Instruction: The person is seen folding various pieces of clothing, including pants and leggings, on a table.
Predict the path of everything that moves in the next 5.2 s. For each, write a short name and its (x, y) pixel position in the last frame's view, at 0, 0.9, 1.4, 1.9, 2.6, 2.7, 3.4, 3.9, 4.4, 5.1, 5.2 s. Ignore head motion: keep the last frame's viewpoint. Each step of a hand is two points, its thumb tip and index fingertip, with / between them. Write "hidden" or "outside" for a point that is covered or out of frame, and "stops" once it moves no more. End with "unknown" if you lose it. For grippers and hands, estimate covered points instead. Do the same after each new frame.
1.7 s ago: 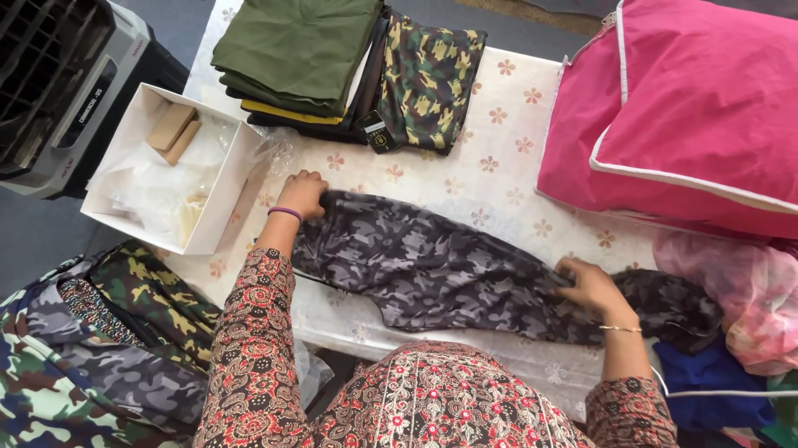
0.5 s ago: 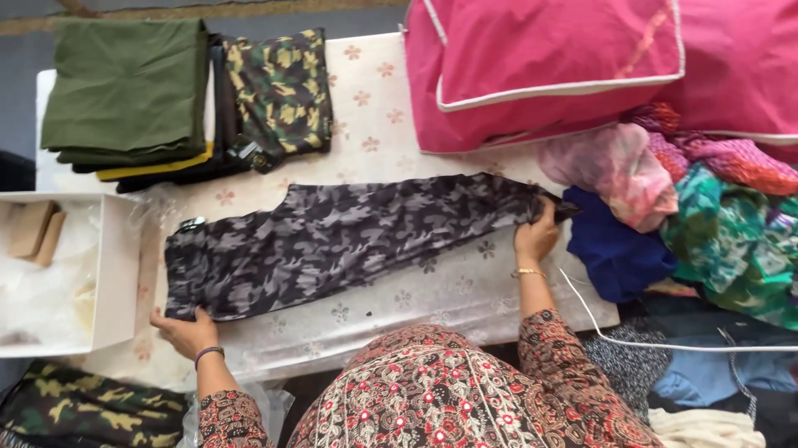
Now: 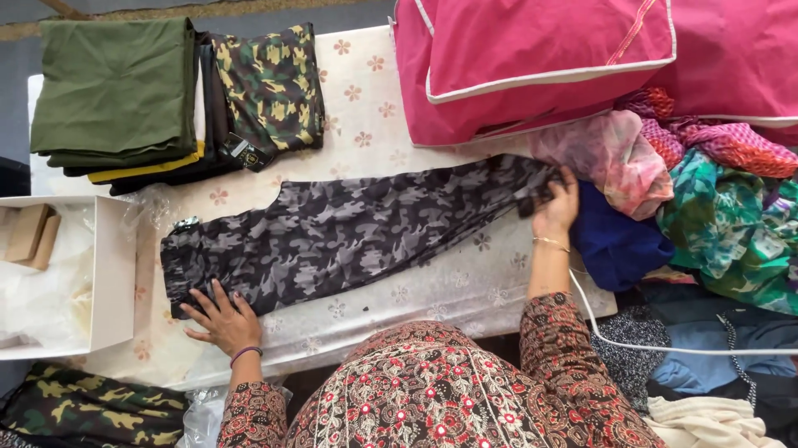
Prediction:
grey camouflage pants: (355, 233) (314, 247) (309, 249) (387, 236) (339, 256) (332, 252) (331, 249) (237, 105) (253, 97) (246, 107) (246, 107)
left hand: (237, 294)/(214, 278) (320, 240)/(326, 240) (293, 250)/(279, 236) (332, 250)/(328, 236) (287, 252)/(287, 240) (268, 244)/(267, 234) (297, 261)/(303, 250) (209, 87)/(209, 73) (272, 129)/(255, 135) (300, 181)/(289, 162) (307, 205)/(301, 189)
right hand: (555, 182)/(567, 166) (386, 274)/(382, 247) (422, 224)/(436, 215) (503, 189)/(497, 177) (400, 231)/(396, 213) (400, 231)/(398, 215) (407, 239)/(408, 227) (405, 252)/(405, 227) (403, 251)/(402, 225) stops

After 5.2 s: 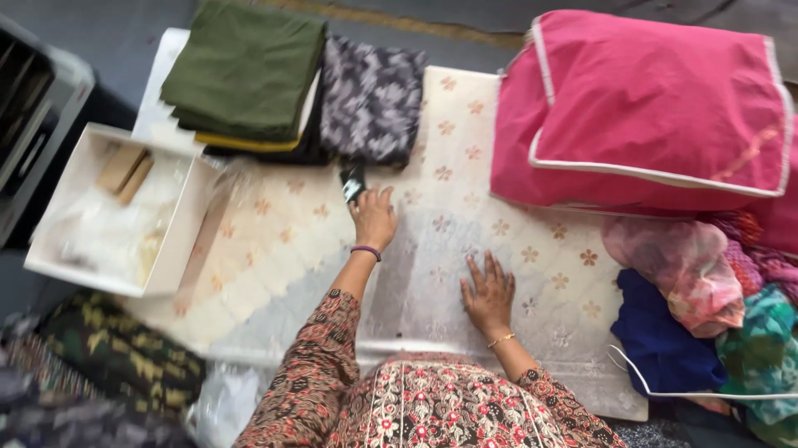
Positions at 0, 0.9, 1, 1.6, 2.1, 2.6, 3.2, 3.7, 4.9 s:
green, navy and brown camouflage pants: outside outside outside outside (361, 345) (455, 275) (422, 277) (397, 259) (419, 256)
left hand: (390, 209)/(389, 193) outside outside outside (481, 412)/(491, 409) (308, 280)/(321, 271) (416, 291)/(424, 255) (284, 254)/(295, 258) (348, 233)/(334, 228)
right hand: (461, 282)/(468, 258) (465, 289)/(471, 264) (467, 288)/(473, 263) (472, 286)/(479, 263) (445, 275)/(450, 263) (497, 281)/(502, 275) (436, 325)/(436, 296) (470, 316)/(472, 292) (426, 298)/(420, 289)

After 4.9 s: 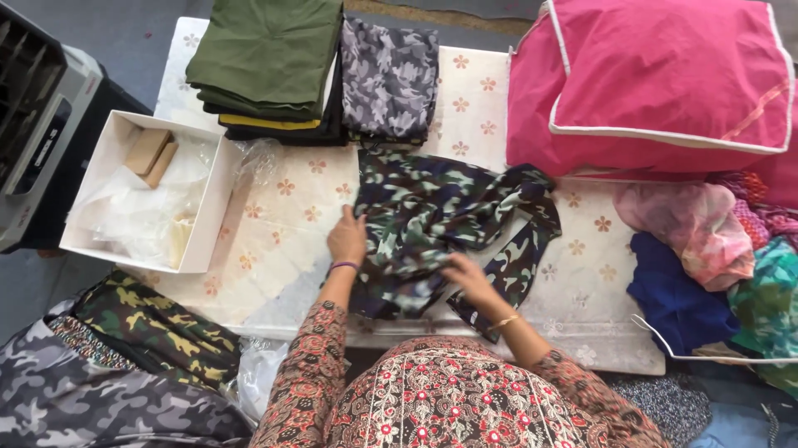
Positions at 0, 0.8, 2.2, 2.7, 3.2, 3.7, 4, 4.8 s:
green, navy and brown camouflage pants: (436, 230) (393, 243) (386, 258) (398, 238) (384, 246) (395, 237) (397, 235) (406, 239)
left hand: (363, 215)/(349, 211) (331, 245)/(310, 217) (343, 208)/(344, 194) (352, 194)/(338, 162) (360, 212)/(345, 183) (373, 258)/(356, 224) (378, 262)/(366, 232) (374, 261)/(364, 232)
right hand: (443, 272)/(437, 265) (554, 239)/(562, 231) (592, 243)/(595, 217) (621, 210)/(624, 203) (588, 224)/(627, 218) (622, 193)/(631, 196) (605, 202)/(609, 202) (558, 215)/(582, 196)

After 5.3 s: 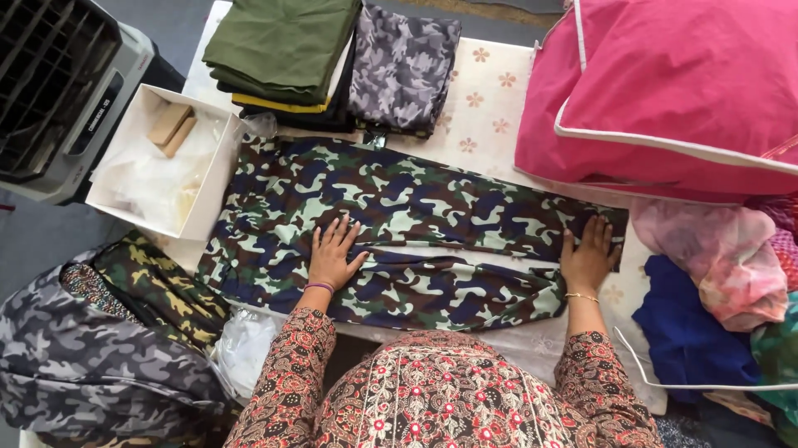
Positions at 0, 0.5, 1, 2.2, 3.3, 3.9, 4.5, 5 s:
green, navy and brown camouflage pants: (399, 230) (393, 232) (393, 238) (396, 232) (410, 211) (410, 182) (407, 185) (407, 192)
left hand: (366, 253)/(358, 222) (367, 254)/(357, 221) (367, 257)/(357, 225) (376, 299)/(358, 266) (245, 235)/(251, 226) (381, 202)/(373, 175) (324, 226)/(315, 200) (322, 233)/(320, 220)
right hand: (568, 230)/(595, 214) (567, 232)/(597, 215) (566, 233)/(594, 217) (434, 337)/(431, 312) (580, 289)/(577, 277) (580, 211)/(595, 208) (612, 216)/(616, 220) (600, 210)/(605, 228)

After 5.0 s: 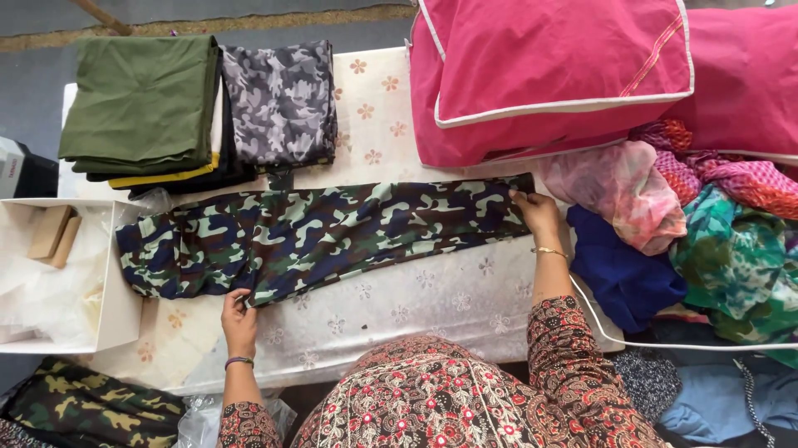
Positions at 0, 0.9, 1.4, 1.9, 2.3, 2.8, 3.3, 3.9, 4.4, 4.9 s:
green, navy and brown camouflage pants: (327, 234) (334, 237) (378, 237) (367, 244) (363, 247) (369, 244) (373, 244) (371, 241) (374, 246) (334, 256)
left hand: (255, 302)/(248, 290) (269, 297)/(266, 287) (214, 310)/(185, 321) (203, 300)/(156, 310) (294, 313)/(265, 300) (299, 323)/(302, 313) (188, 305)/(158, 314) (293, 314)/(294, 300) (306, 271)/(297, 247) (319, 249)/(305, 227)
right hand: (511, 192)/(522, 206) (529, 197)/(544, 191) (558, 200)/(575, 199) (566, 196)/(577, 192) (556, 196)/(566, 193) (555, 196)/(562, 193) (576, 177)/(585, 177) (569, 181)/(581, 177) (569, 179)/(576, 159) (484, 195)/(483, 172)

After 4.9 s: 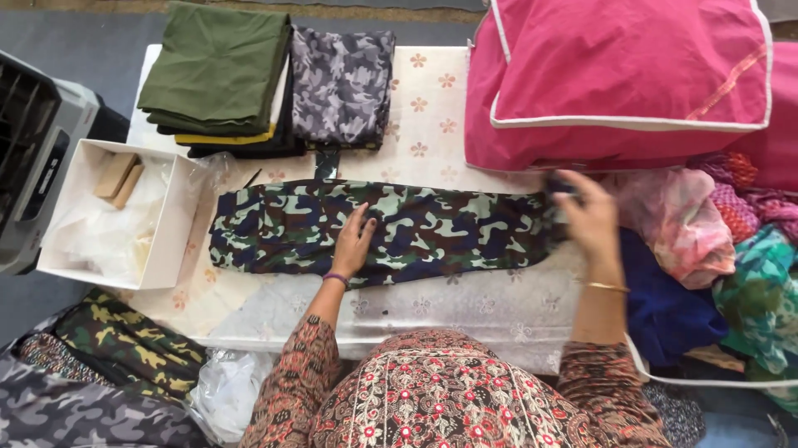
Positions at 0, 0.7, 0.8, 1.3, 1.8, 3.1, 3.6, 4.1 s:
green, navy and brown camouflage pants: (393, 231) (359, 233) (358, 233) (427, 228) (376, 232) (323, 200) (319, 2) (351, 76)
left hand: (378, 223)/(366, 200) (356, 225)/(347, 207) (357, 232)/(342, 201) (337, 241)/(339, 232) (316, 217)/(317, 213) (310, 191)/(322, 184) (281, 14)/(281, 3) (343, 116)/(326, 115)
right hand: (557, 196)/(560, 172) (469, 237)/(483, 223) (471, 238)/(480, 233) (525, 201)/(523, 185) (353, 227)/(355, 190) (449, 223)/(464, 202) stops

